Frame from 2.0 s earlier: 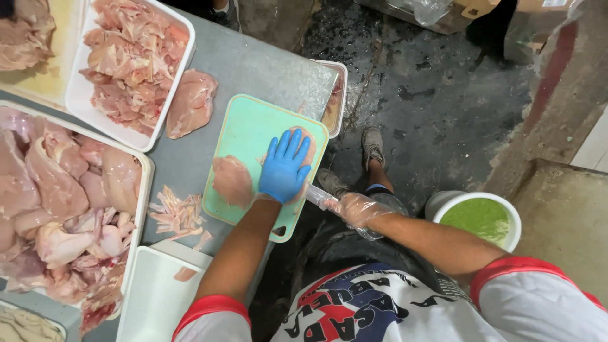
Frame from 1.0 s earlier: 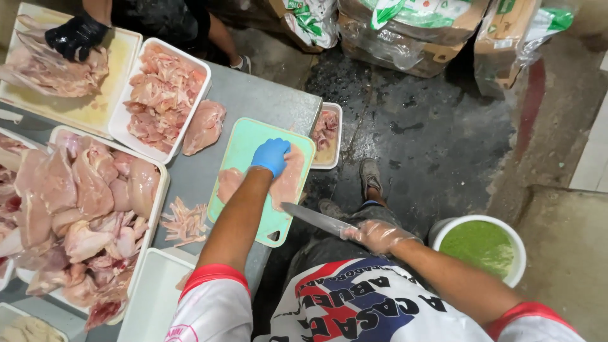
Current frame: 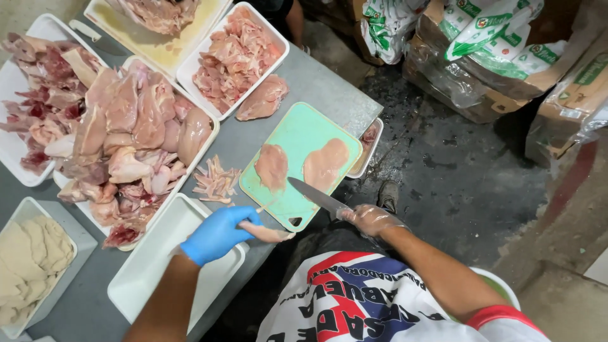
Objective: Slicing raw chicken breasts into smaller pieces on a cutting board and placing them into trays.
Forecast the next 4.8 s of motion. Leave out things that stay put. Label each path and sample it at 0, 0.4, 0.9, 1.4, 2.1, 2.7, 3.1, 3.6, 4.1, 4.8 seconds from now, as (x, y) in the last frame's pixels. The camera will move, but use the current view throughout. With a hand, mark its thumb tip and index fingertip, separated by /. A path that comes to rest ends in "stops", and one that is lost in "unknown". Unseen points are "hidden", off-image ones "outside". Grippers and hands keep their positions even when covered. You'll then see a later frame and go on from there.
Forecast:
large kitchen knife: (325, 200) (360, 192) (407, 176) (410, 144) (397, 122) (420, 126) (447, 135) (424, 111) (405, 137) (335, 155)
thin chicken slice: (272, 166) (272, 166) (278, 184) (342, 158) (191, 239) (193, 246) stops
thin chicken slice: (265, 232) (282, 176) (277, 192) (347, 161) (196, 238) (192, 249) stops
flat chicken fillet: (324, 165) (324, 165) (324, 165) (345, 164) (195, 239) (194, 247) stops
raw chicken breast: (262, 98) (262, 98) (262, 98) (262, 98) (262, 98) (267, 100) (264, 99) (274, 110) (269, 108) (282, 166)
left hand: (254, 229)/(257, 228) (271, 167)/(276, 148) (278, 180)/(281, 176) (338, 154)/(340, 135) (194, 236)/(182, 238) (280, 105)/(268, 84) (276, 104)/(265, 87) (287, 116)/(282, 121) (287, 110)/(274, 114) (302, 165)/(296, 166)
right hand: (340, 209)/(355, 219) (368, 211)/(381, 221) (415, 200)/(417, 206) (425, 165)/(427, 170) (415, 138)/(424, 142) (439, 148)/(438, 149) (483, 180)/(472, 169) (447, 131)/(445, 132) (424, 157)/(424, 160) (355, 193)/(363, 185)

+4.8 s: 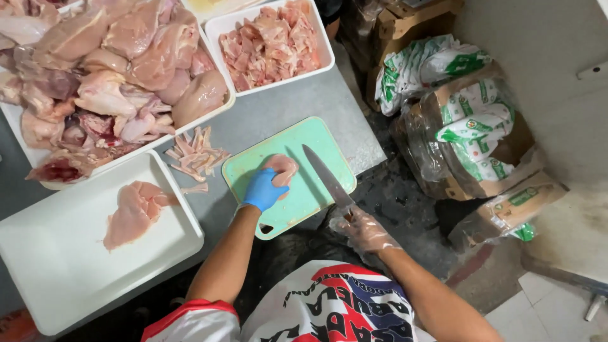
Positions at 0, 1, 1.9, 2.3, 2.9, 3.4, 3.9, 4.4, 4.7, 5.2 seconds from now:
large kitchen knife: (333, 184) (304, 192) (339, 203) (339, 206) (329, 194) (334, 208) (326, 184) (374, 219) (373, 212) (370, 210)
raw chicken breast: (278, 172) (264, 175) (260, 172) stops
small chicken tenderloin: hidden (236, 169) (308, 179) (310, 181) (311, 181) (305, 181) (296, 189) (294, 171) (295, 184) (295, 184)
left hand: (297, 179)/(287, 175) (246, 178)/(245, 174) (319, 172)/(310, 166) (318, 171)/(309, 168) (318, 172)/(310, 165) (315, 160)/(304, 163) (302, 172)/(294, 170) (320, 167)/(326, 167) (288, 133)/(290, 131) (289, 142)/(289, 144)
right hand: (338, 227)/(346, 222) (309, 223)/(318, 223) (339, 235)/(345, 232) (340, 235)/(344, 238) (331, 222)/(338, 224) (337, 238)/(344, 237) (331, 212)/(337, 211) (375, 252)/(380, 250) (373, 244)/(374, 247) (372, 241)/(379, 239)

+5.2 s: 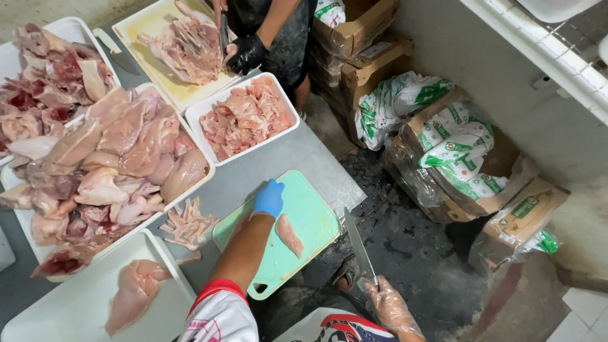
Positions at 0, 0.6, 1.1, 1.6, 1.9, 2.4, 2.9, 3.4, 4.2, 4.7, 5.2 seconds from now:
large kitchen knife: (360, 250) (360, 255) (349, 250) (338, 243) (326, 245) (322, 243) (322, 251) (322, 266) (337, 285) (322, 256) (321, 269)
small chicken tenderloin: (289, 236) (286, 241) (299, 217) (306, 221) (303, 225) (303, 225) (303, 225) (303, 225) (302, 235) (299, 228) (300, 226)
left hand: (276, 196)/(277, 198) (287, 220)/(270, 210) (298, 234)/(303, 215) (312, 227)/(307, 208) (309, 253)/(300, 236) (310, 232)/(305, 210) (310, 230)/(307, 208) (308, 230)/(306, 208) (305, 221)/(307, 223) (297, 229)/(299, 218) (294, 227)/(296, 217)
right hand: (366, 282)/(375, 279) (364, 288)/(368, 292) (351, 283)/(357, 286) (344, 268)/(345, 275) (337, 271)/(334, 277) (331, 265)/(327, 274) (332, 268)/(330, 283) (332, 286)/(332, 301) (352, 311)/(355, 319) (331, 278)/(331, 292) (335, 294)/(340, 303)

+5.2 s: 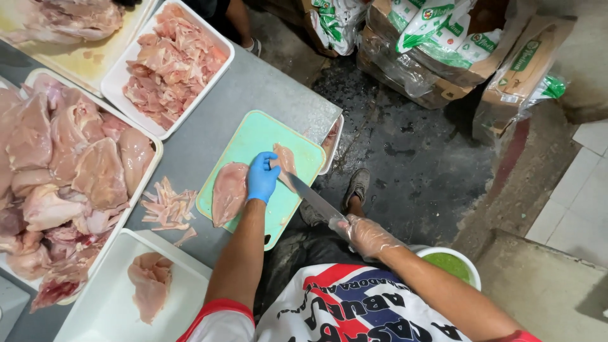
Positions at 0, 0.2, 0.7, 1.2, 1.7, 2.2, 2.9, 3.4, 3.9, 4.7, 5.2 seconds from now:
large kitchen knife: (315, 200) (310, 188) (315, 197) (345, 196) (302, 195) (314, 184) (335, 173) (314, 160) (307, 163) (308, 188) (299, 224)
raw chicken breast: (229, 193) (229, 193) (229, 193) (229, 193) (229, 193) (240, 180) (289, 171) stops
small chicken tenderloin: (284, 165) (283, 166) (285, 165) (304, 169) (163, 250) (148, 283) stops
left hand: (278, 169)/(275, 158) (276, 170)/(275, 158) (276, 169)/(272, 153) (300, 165)/(296, 159) (150, 263)/(148, 260) (246, 184)/(227, 165) (290, 195)/(280, 174) (307, 177)/(299, 151) (307, 176)/(300, 151) (310, 174)/(306, 149) (304, 173)/(304, 147)
right hand: (336, 220)/(345, 226) (323, 210)/(333, 214) (333, 216)/(344, 221) (359, 222)/(364, 226) (311, 218)/(333, 219) (331, 222)/(348, 223) (356, 202)/(354, 206) (338, 178)/(331, 185) (326, 171)/(339, 189) (324, 189)/(336, 204) (319, 227)/(329, 238)

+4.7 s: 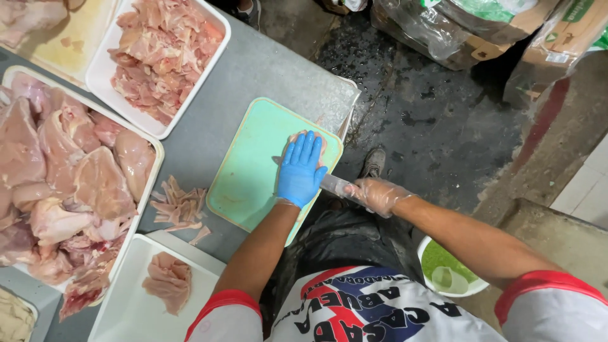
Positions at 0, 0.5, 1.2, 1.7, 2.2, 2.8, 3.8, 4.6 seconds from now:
large kitchen knife: (325, 181) (317, 220) (366, 198) (351, 167) (330, 157) (334, 170) (319, 179) (325, 223)
small thin chicken slice: hidden hidden (277, 176) (252, 170) stops
left hand: (327, 165)/(321, 138) (320, 165)/(318, 136) (271, 185)/(278, 177) (323, 171)/(316, 143) (324, 172)/(318, 144) (325, 172)/(319, 145) (327, 171)/(325, 144) (330, 181)/(323, 140)
right hand: (342, 184)/(356, 196) (338, 224)/(349, 232) (391, 219)/(389, 230) (377, 190)/(379, 209) (349, 164)/(355, 181) (352, 174)/(364, 186) (334, 188)/(344, 197) (346, 232)/(361, 243)

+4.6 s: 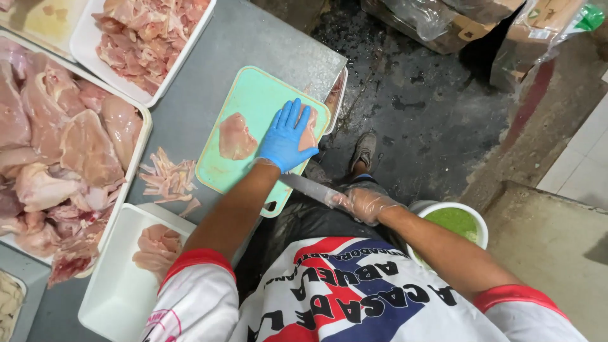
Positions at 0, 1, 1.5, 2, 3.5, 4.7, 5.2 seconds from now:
large kitchen knife: (312, 189) (342, 169) (350, 145) (340, 141) (324, 160) (324, 208) (322, 181)
thin chicken slice: hidden (228, 136) (219, 148) (217, 139) stops
long thin chicken slice: hidden hidden hidden hidden hidden (292, 130) (250, 157)
left hand: (316, 150)/(309, 109) (230, 127)/(226, 117) (222, 133)/(213, 121) (317, 150)/(310, 120) (316, 147)/(313, 121) (309, 143)/(302, 118) (229, 137)/(221, 137)
right hand: (332, 196)/(348, 209) (365, 187)/(371, 204) (367, 170)/(367, 188) (360, 161)/(363, 182) (337, 166)/(346, 174) (349, 212)/(364, 218) (340, 203)/(351, 214)

